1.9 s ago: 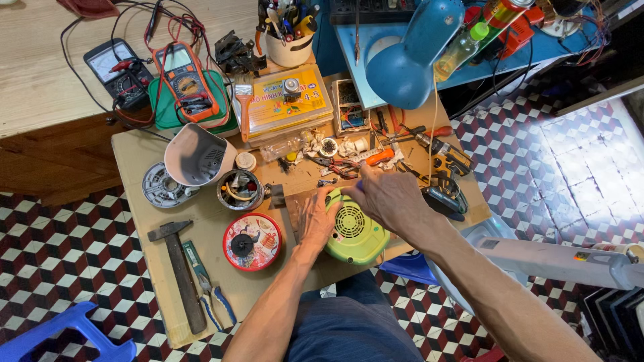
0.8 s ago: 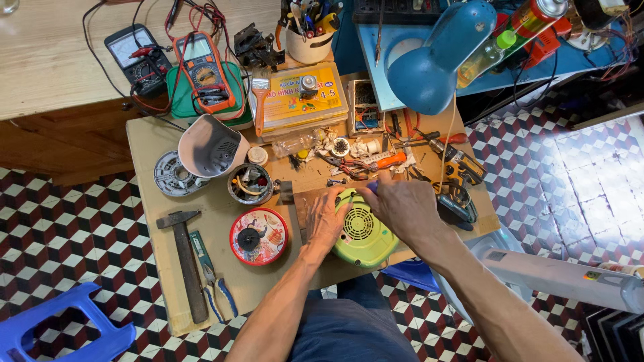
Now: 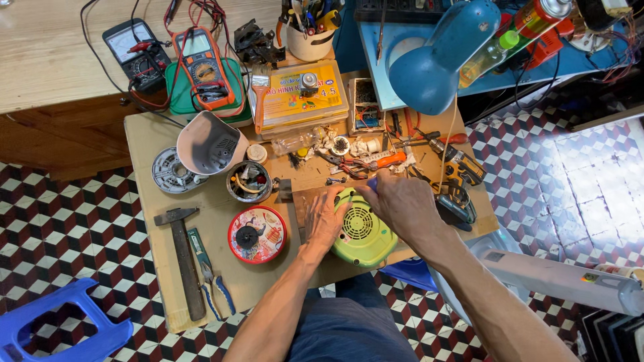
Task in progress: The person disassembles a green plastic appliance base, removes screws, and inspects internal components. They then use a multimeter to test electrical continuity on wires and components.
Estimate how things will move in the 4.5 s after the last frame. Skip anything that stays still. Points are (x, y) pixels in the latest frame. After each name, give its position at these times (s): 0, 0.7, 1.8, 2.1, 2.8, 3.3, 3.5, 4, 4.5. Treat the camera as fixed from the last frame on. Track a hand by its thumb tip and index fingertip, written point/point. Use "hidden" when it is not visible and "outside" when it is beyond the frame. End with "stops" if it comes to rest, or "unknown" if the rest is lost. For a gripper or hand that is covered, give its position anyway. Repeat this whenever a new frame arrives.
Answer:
green blender motor base: (362, 228) (362, 228) (358, 228) (358, 229) (358, 229) (356, 231) (365, 238) (374, 240) (352, 213)
purple-handled screwdriver: (371, 184) (370, 192) (369, 186) (368, 187) (429, 187) (422, 173) (431, 173) stops
left hand: (348, 205)/(341, 190) (348, 204)/(341, 189) (348, 203)/(340, 190) (348, 203)/(340, 190) (343, 209)/(332, 192) (352, 242)/(347, 241) (365, 246)/(355, 239) (360, 266)/(374, 226) (326, 246)/(312, 215)
right hand: (355, 190)/(383, 189) (358, 200)/(381, 191) (358, 188)/(377, 185) (357, 186)/(377, 180) (436, 188)/(448, 192) (422, 185)/(425, 179) (379, 198)/(374, 213) (372, 191)/(358, 201) (373, 181)/(352, 183)

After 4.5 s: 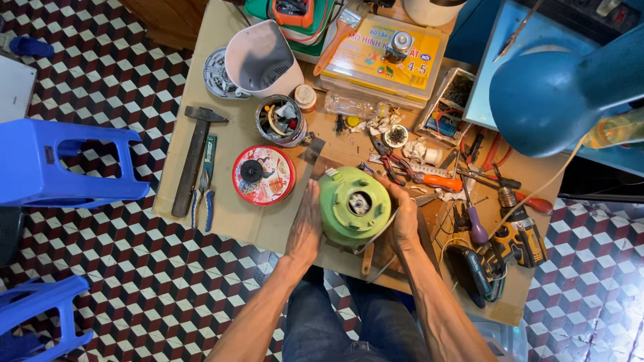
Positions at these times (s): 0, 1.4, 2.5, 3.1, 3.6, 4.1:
green blender motor base: (355, 206) (352, 216) (356, 218) (343, 215) (324, 207) (324, 205)
hammer with shiny head and brown handle: (425, 231) (425, 231) (425, 231) (417, 243) (348, 253) (328, 253)
orange-handled knife: (367, 257) (388, 245) (379, 242) stops
left hand: (315, 222)/(315, 184) (339, 215)/(341, 210) (343, 213)/(340, 211) (347, 243)/(311, 193) (352, 229)/(319, 185) (353, 230)/(318, 185)
right hand: (395, 187)/(374, 177) (382, 273)/(381, 281) (382, 273)/(388, 278) (408, 228)/(420, 224) (373, 234)/(378, 215) (366, 231)/(368, 214)

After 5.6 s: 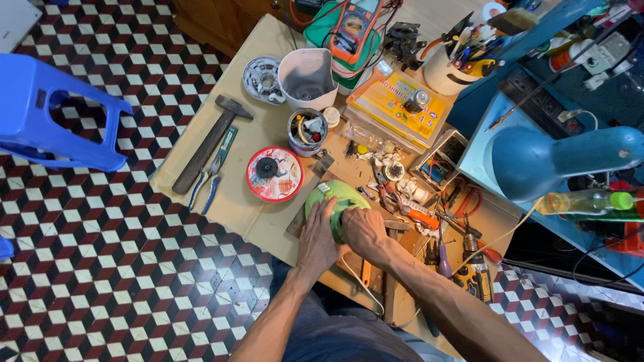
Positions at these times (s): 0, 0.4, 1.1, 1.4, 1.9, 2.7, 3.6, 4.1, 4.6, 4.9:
green blender motor base: (337, 205) (340, 210) (349, 212) (349, 212) (349, 212) (348, 203) (347, 203) (347, 201) (355, 205) (356, 210)
black round drive coupler: (266, 167) (266, 167) (267, 178) (294, 187) (344, 241) (351, 224) stops
left hand: (348, 250)/(331, 200) (353, 252)/(332, 202) (276, 191)/(271, 169) (298, 197)/(297, 190) (338, 245)/(339, 245) (336, 217)/(339, 210) (341, 215)/(340, 209) (339, 224)/(346, 206) (340, 236)/(355, 207) (338, 236)/(350, 207)
right hand: (349, 222)/(354, 226) (352, 228)/(354, 228) (393, 248)/(378, 264) (362, 258)/(360, 256) (331, 255)/(359, 233) (339, 229)/(366, 216) (337, 228)/(361, 217) (342, 240)/(372, 220) (350, 255)/(376, 242) (351, 259)/(377, 246)

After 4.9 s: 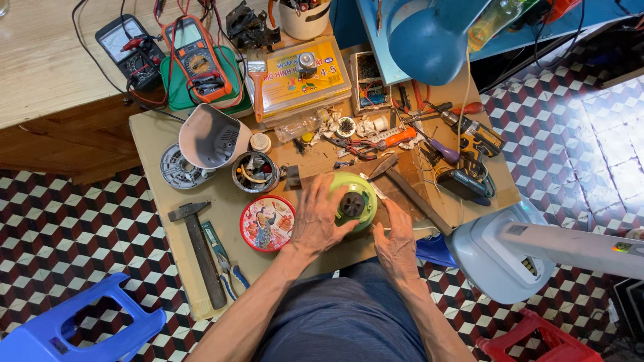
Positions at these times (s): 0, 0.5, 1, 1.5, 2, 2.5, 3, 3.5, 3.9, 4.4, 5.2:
green blender motor base: (347, 199) (348, 195) (348, 196) (351, 197) (353, 199) (359, 198) (358, 193) (363, 192) stops
black round drive coupler: (352, 204) (352, 201) (353, 202) (356, 202) (360, 205) (361, 205) (363, 203) (365, 202) (365, 207) (368, 206) (361, 205)
left hand: (355, 223)/(340, 194) (357, 217)/(342, 203) (356, 218)/(347, 189) (348, 216)/(358, 187) (358, 216)/(360, 192) (356, 218)/(365, 194) (363, 216)/(362, 188) (368, 213)/(365, 187) (354, 217)/(375, 197) (360, 214)/(377, 198) (349, 216)/(370, 195)
right hand: (379, 226)/(386, 199) (380, 225)/(385, 202) (376, 223)/(380, 201) (355, 229)/(379, 194) (356, 230)/(377, 190) stops

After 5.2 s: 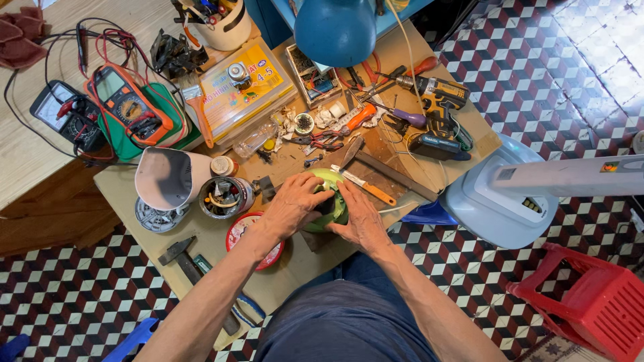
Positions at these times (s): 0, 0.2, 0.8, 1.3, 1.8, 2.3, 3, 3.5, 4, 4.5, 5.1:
green blender motor base: (318, 197) (317, 195) (318, 199) (305, 205) (303, 205) (300, 207) (306, 200) stops
black round drive coupler: (324, 204) (326, 204) (323, 205) (312, 208) (311, 207) (305, 208) (310, 199) (314, 197) (306, 204) (312, 201) (312, 203)
left hand: (316, 218)/(330, 192) (327, 223)/(331, 191) (316, 217)/(328, 190) (315, 244)/(284, 197) (313, 232)/(292, 200) stops
right hand: (329, 229)/(340, 182) (330, 227)/(339, 181) (329, 230)/(339, 182) (320, 222)/(306, 198) (316, 216)/(320, 197) (324, 214)/(301, 193) (301, 202)/(328, 193) (309, 206)/(331, 193) (315, 217)/(312, 193) (305, 205)/(326, 191) (307, 213)/(324, 194)

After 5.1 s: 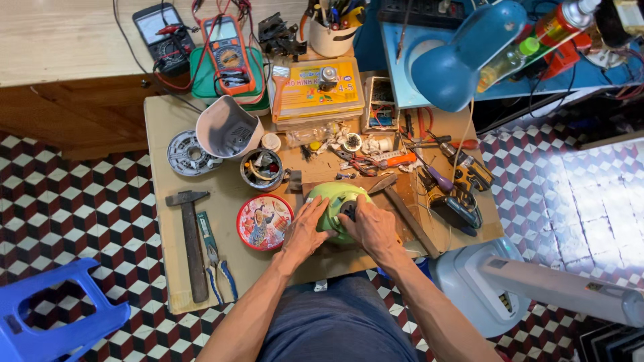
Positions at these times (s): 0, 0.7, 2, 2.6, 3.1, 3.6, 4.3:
left hand: (333, 236)/(326, 197) (334, 237)/(304, 197) (334, 238)/(315, 202) (337, 244)/(317, 204) (336, 247)/(317, 204) (326, 234)/(304, 199) (324, 234)/(311, 199)
right hand: (339, 218)/(360, 208) (340, 223)/(357, 208) (345, 242)/(379, 205) (346, 241)/(376, 204) (349, 241)/(381, 205) (353, 242)/(381, 206) (355, 241)/(376, 204)

